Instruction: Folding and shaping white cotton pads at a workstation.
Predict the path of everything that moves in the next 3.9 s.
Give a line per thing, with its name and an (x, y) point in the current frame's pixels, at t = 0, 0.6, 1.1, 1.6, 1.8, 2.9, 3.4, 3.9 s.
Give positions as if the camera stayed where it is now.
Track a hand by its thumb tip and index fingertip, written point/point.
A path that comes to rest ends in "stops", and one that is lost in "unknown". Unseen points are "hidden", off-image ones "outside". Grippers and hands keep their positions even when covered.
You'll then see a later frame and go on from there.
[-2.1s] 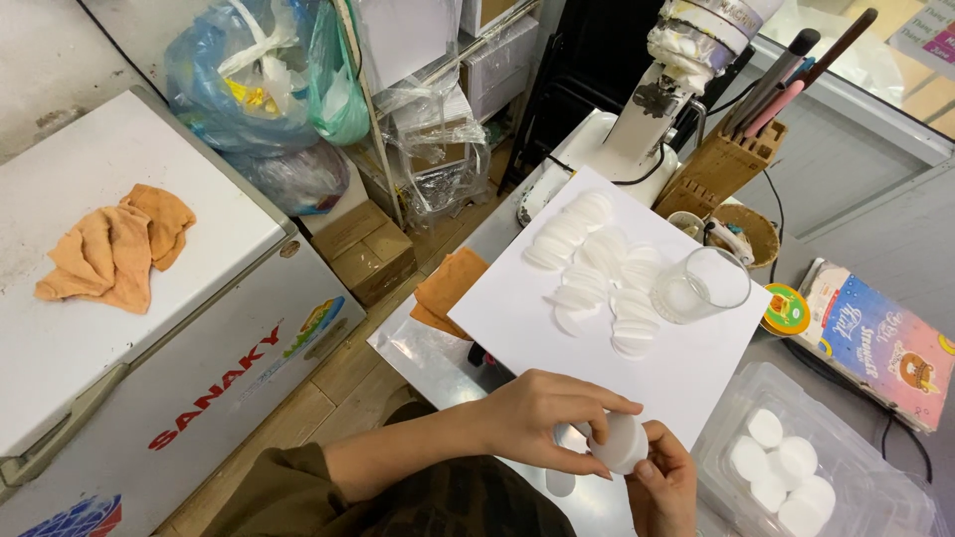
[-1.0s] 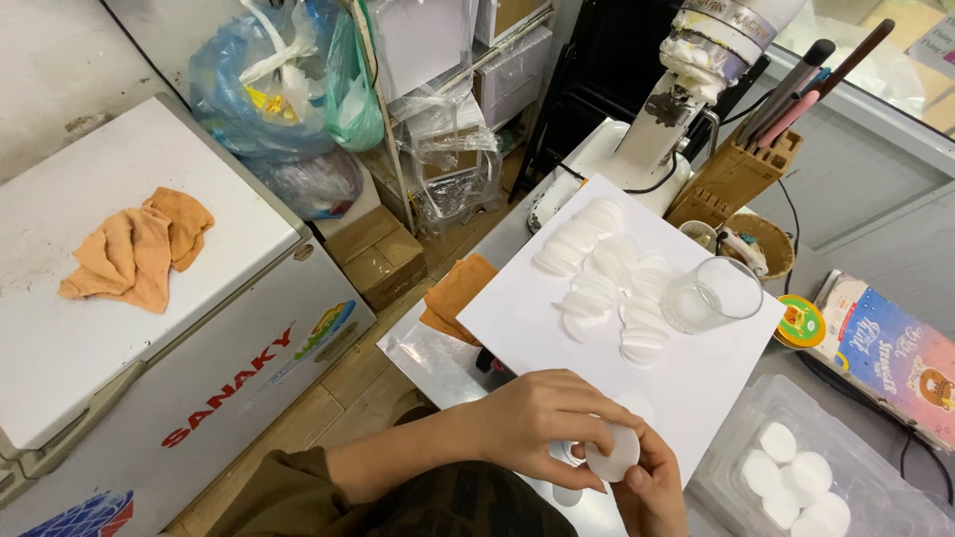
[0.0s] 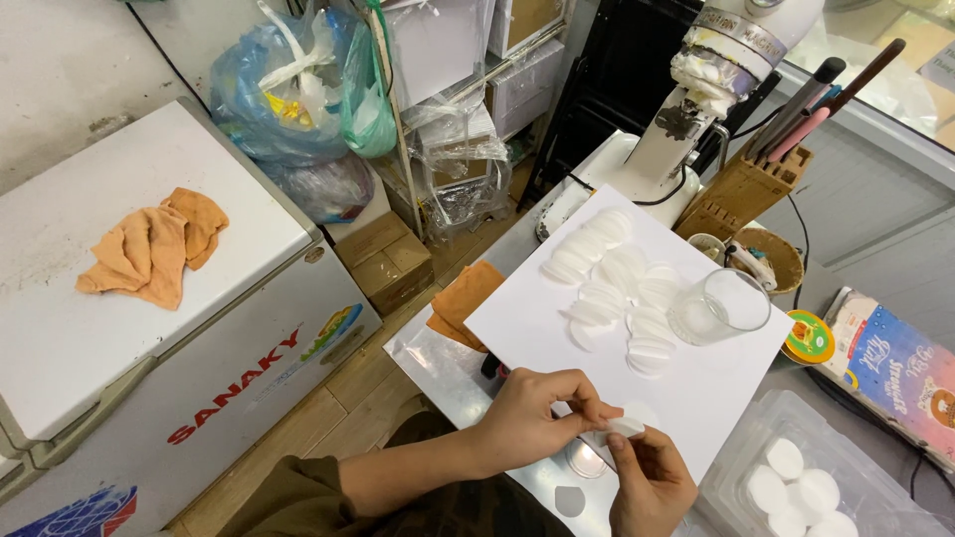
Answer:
white cotton pad: (622, 427) (604, 430) (597, 428) stops
left hand: (606, 421)/(590, 420) (595, 436)/(597, 412) (596, 421)/(574, 379) (590, 433)/(566, 388) (592, 433)/(560, 392) (581, 422)/(567, 394) (581, 415)/(548, 401) (573, 412)/(544, 401)
right hand: (617, 440)/(628, 428) (602, 441)/(604, 431) (597, 441)/(600, 433) (606, 447)/(604, 438) (609, 441)/(608, 435) (595, 438)/(602, 428) (580, 437)/(592, 435) (594, 440)/(603, 435)

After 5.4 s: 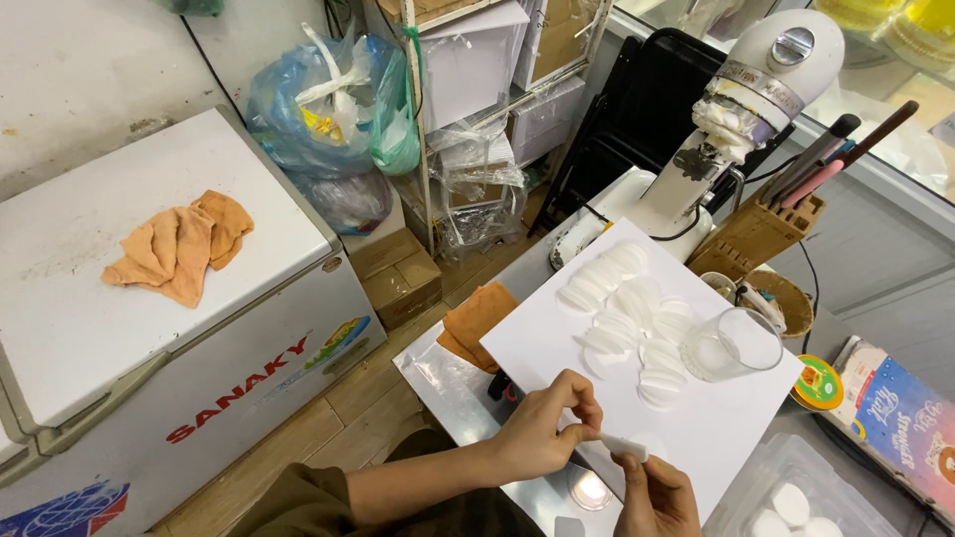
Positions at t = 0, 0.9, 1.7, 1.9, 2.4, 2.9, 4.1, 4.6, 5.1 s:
white cotton pad: (622, 446) (595, 440) (598, 431) (603, 431) (563, 330) (562, 338) stops
white cotton pad: (651, 445) (651, 445) (651, 445) (651, 445) (651, 445) (632, 463) (657, 472) (674, 489) (664, 504)
left hand: (593, 432)/(589, 404) (585, 429)/(578, 406) (587, 424)/(580, 408) (592, 452)/(603, 438) (548, 332)/(566, 325) (581, 431)/(594, 419) (637, 464)/(669, 441) (641, 480)/(659, 485) outside/(632, 506)
right hand: (631, 462)/(640, 462) (606, 454)/(610, 446) (596, 444)/(603, 436) (608, 448)/(635, 424) (659, 476)/(691, 461) (612, 477)/(662, 461) (663, 500)/(662, 489) (713, 518)/(664, 479) outside/(654, 529)

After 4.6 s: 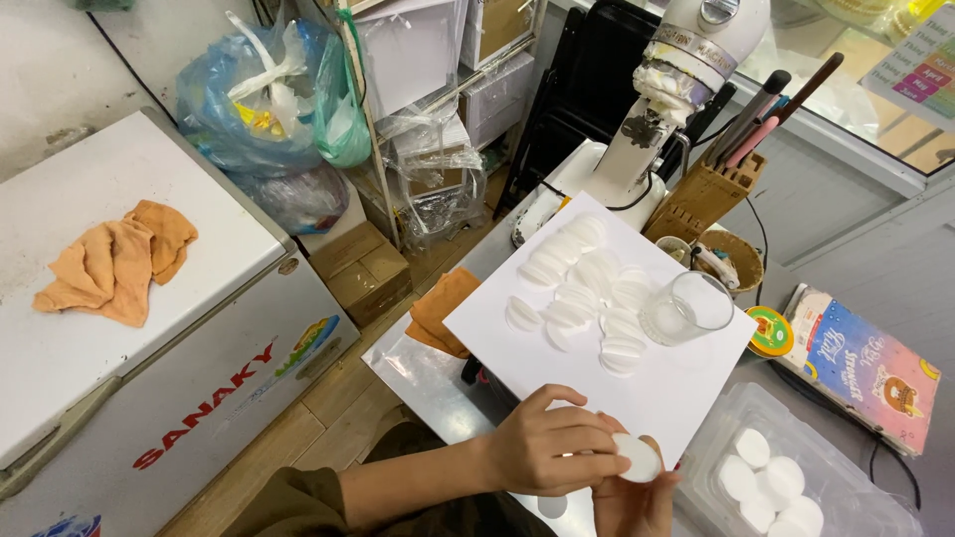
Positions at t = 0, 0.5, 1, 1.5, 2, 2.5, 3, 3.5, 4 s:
white cotton pad: (636, 458) (611, 483) (595, 463) (599, 455) (602, 459) (612, 466) (704, 496) (663, 486) (648, 498)
white cotton pad: hidden hidden hidden hidden outside outside (722, 524) (673, 491) (652, 501)
left hand: (606, 453)/(623, 455) (595, 510)/(600, 479) (580, 489)/(580, 456) (587, 483)/(583, 452) (591, 488)/(589, 456) (597, 494)/(596, 462) (693, 527)/(690, 492) (657, 504)/(649, 473) (632, 522)/(629, 490)
right hand: (682, 479)/(634, 447) (648, 531)/(628, 496) outside outside outside outside outside (678, 520)/(675, 499) (647, 532)/(641, 503)

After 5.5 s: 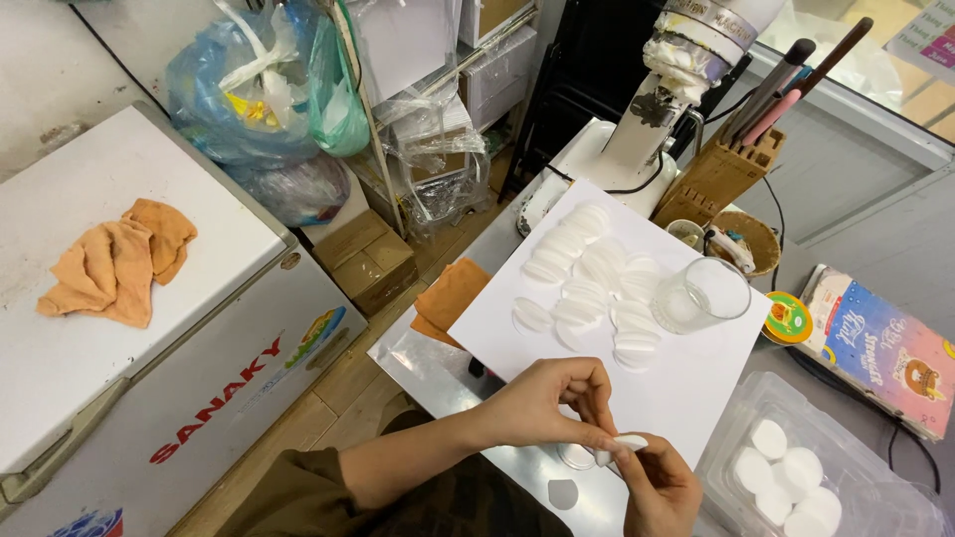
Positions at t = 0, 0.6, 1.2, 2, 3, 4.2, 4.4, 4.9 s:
white cotton pad: (619, 446) (609, 428) (610, 433) (615, 436) (598, 434) (607, 426) (601, 417) (562, 376)
white cotton pad: (624, 446) (611, 429) (613, 434) (618, 438) (600, 435) (610, 427) (604, 419) (564, 377)
left hand: (610, 447)/(595, 408) (610, 413)/(581, 368) (601, 429)/(576, 379) (603, 435)/(576, 403) (571, 410)/(571, 400) (575, 409)/(572, 380) (570, 408)/(572, 389) (541, 373)/(541, 373)
right hand: (621, 451)/(620, 442) (607, 440)/(609, 433) (625, 445)/(626, 439) (611, 439)/(616, 430) (593, 434)/(601, 430) (612, 438)/(618, 430) (610, 428)/(610, 424) (578, 436)/(575, 424)

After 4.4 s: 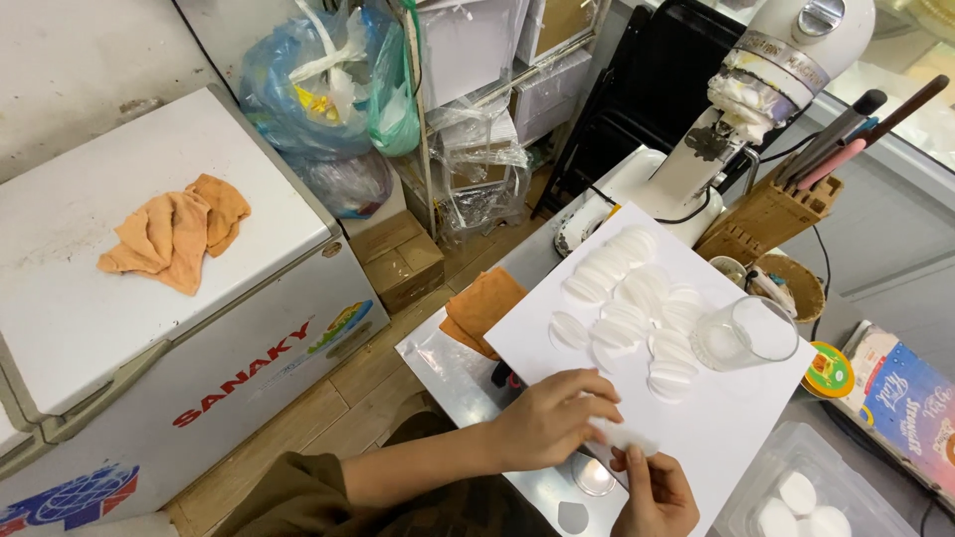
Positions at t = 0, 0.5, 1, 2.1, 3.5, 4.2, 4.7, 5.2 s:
white cotton pad: (627, 440) (594, 393) (559, 344) (569, 358) stops
white cotton pad: (630, 442) (595, 394) (559, 345) (569, 359) stops
white cotton pad: hidden hidden hidden outside outside (681, 489) (654, 496) (657, 508)
left hand: (602, 425)/(606, 406) (574, 386)/(574, 386) (555, 365)/(545, 357) (561, 403)/(555, 392) (640, 495)/(659, 460) (658, 475)/(679, 467) (636, 527)/(623, 494) (629, 534)/(649, 469)
right hand: (633, 452)/(633, 448) (600, 456)/(598, 443) outside outside outside (725, 503)/(663, 450) (683, 515)/(652, 452) (663, 495)/(633, 446)

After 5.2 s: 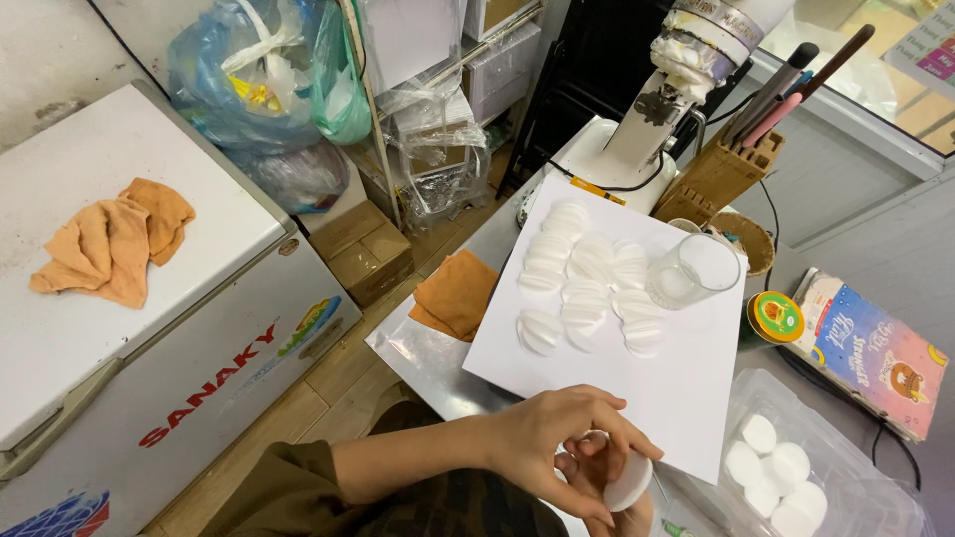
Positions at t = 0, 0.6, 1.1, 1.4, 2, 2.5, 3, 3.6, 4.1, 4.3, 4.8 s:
white cotton pad: (628, 479) (598, 456) (591, 414) (588, 409) (555, 401) (544, 408) (549, 406) (557, 413) (577, 421) (592, 422) (588, 419)
left hand: (600, 509)/(615, 443) (584, 481)/(587, 454) (573, 423)/(569, 406) (571, 406)/(560, 393) (557, 412)/(575, 380) (546, 396)/(543, 376) (553, 407)/(547, 374) (568, 431)/(553, 396) (571, 417)/(549, 382) (593, 430)/(582, 393) (605, 423)/(596, 406)
right hand: (636, 464)/(605, 420) (617, 467)/(599, 427) (587, 432)/(593, 412) (586, 422)/(592, 411) (558, 417)/(558, 412) (546, 404)/(554, 393) (562, 409)/(561, 400) (561, 421)/(562, 415) (580, 422)/(586, 411) (601, 416)/(601, 412) (603, 414)/(599, 416)

